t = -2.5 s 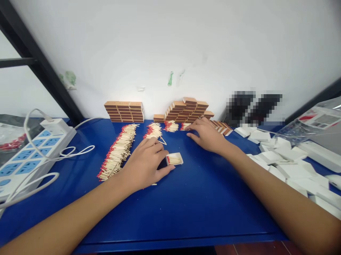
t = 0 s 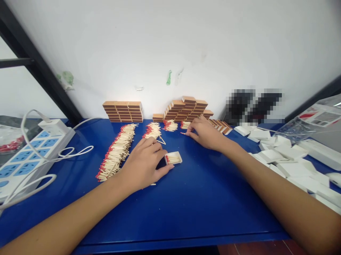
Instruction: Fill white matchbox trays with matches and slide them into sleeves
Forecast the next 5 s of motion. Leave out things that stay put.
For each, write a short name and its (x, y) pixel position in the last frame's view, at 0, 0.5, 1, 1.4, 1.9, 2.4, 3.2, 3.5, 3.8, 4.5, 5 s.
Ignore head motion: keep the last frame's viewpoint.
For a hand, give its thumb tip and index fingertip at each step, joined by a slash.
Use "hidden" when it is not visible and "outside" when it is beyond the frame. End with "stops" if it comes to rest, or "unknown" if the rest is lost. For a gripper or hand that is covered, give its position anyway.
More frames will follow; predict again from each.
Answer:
red-tipped wooden match: (185, 134) (172, 157) hidden hidden hidden hidden hidden hidden hidden hidden hidden
red-tipped wooden match: hidden hidden hidden hidden hidden (184, 134) (185, 140) (184, 141) (181, 144) hidden hidden
right hand: (187, 132)/(189, 136) (175, 155)/(176, 159) (179, 156)/(180, 157) (178, 146)/(180, 148) (187, 131)/(186, 132) (188, 132)/(188, 136) (185, 133)/(187, 135) (186, 140)/(186, 142) (184, 142)/(185, 146) (187, 132)/(185, 129) (185, 134)/(187, 137)

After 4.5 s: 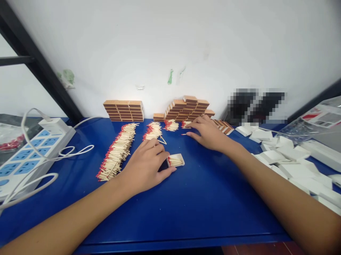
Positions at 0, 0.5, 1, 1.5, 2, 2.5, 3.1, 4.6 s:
red-tipped wooden match: (185, 135) (186, 136) (179, 146) (178, 144) (177, 145) (174, 150) hidden hidden
right hand: (188, 132)/(186, 129) (186, 134)/(188, 137) (179, 143)/(182, 147) (180, 142)/(180, 146) (179, 144)/(179, 147) (179, 148)/(178, 152) (172, 156)/(174, 159) (179, 151)/(178, 154)

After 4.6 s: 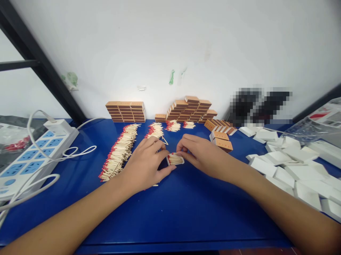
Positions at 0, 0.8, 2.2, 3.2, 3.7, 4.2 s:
right hand: (181, 151)/(180, 155) (180, 151)/(179, 155) (194, 131)/(191, 128) (191, 132)/(190, 133) (192, 135)/(193, 138) (192, 136)/(193, 139)

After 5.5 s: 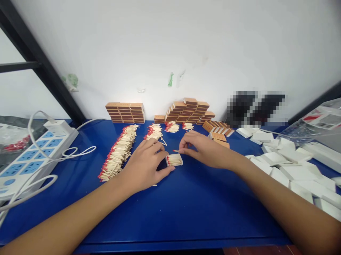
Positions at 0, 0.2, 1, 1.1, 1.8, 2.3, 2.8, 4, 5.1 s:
red-tipped wooden match: (178, 151) (174, 158) hidden hidden hidden hidden hidden hidden hidden
red-tipped wooden match: hidden (190, 134) (189, 136) (189, 136) (178, 152) hidden hidden hidden hidden
right hand: (179, 149)/(182, 153) (176, 156)/(178, 160) (192, 136)/(193, 138) (192, 135)/(193, 137) (183, 150)/(186, 154) (187, 138)/(188, 139) (192, 134)/(194, 137) (191, 130)/(191, 131) (185, 144)/(190, 146)

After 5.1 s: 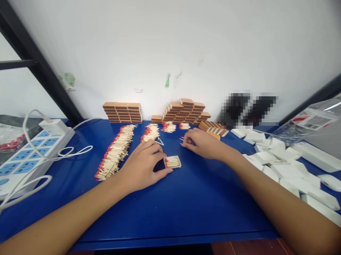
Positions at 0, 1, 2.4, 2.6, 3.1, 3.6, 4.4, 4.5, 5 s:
red-tipped wooden match: (184, 145) (170, 156) hidden hidden hidden hidden hidden hidden hidden
red-tipped wooden match: (183, 139) (183, 139) (183, 139) (183, 139) (184, 140) (174, 149) (169, 155) (170, 156) hidden
right hand: (182, 144)/(186, 146) (173, 155)/(176, 159) (174, 161)/(177, 165) (181, 147)/(184, 150) (188, 138)/(189, 140) (178, 146)/(181, 151) (173, 156)/(175, 160) (174, 156)/(175, 160) (171, 159)/(172, 161)

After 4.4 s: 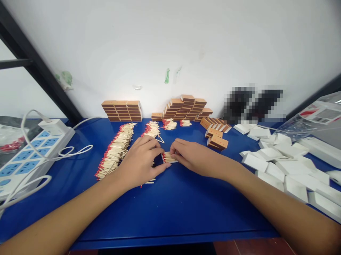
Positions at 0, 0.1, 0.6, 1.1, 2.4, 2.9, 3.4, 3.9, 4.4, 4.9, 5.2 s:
red-tipped wooden match: hidden hidden hidden hidden hidden hidden (186, 131) (178, 144) (169, 154) (167, 153) hidden
right hand: (174, 154)/(176, 158) (175, 154)/(176, 158) (172, 157)/(173, 159) (169, 162)/(172, 166) (174, 156)/(172, 161) (189, 128)/(186, 128) (187, 129)/(189, 132) (180, 142)/(183, 146) (173, 153)/(173, 157) (172, 155)/(174, 159) (180, 143)/(181, 145)

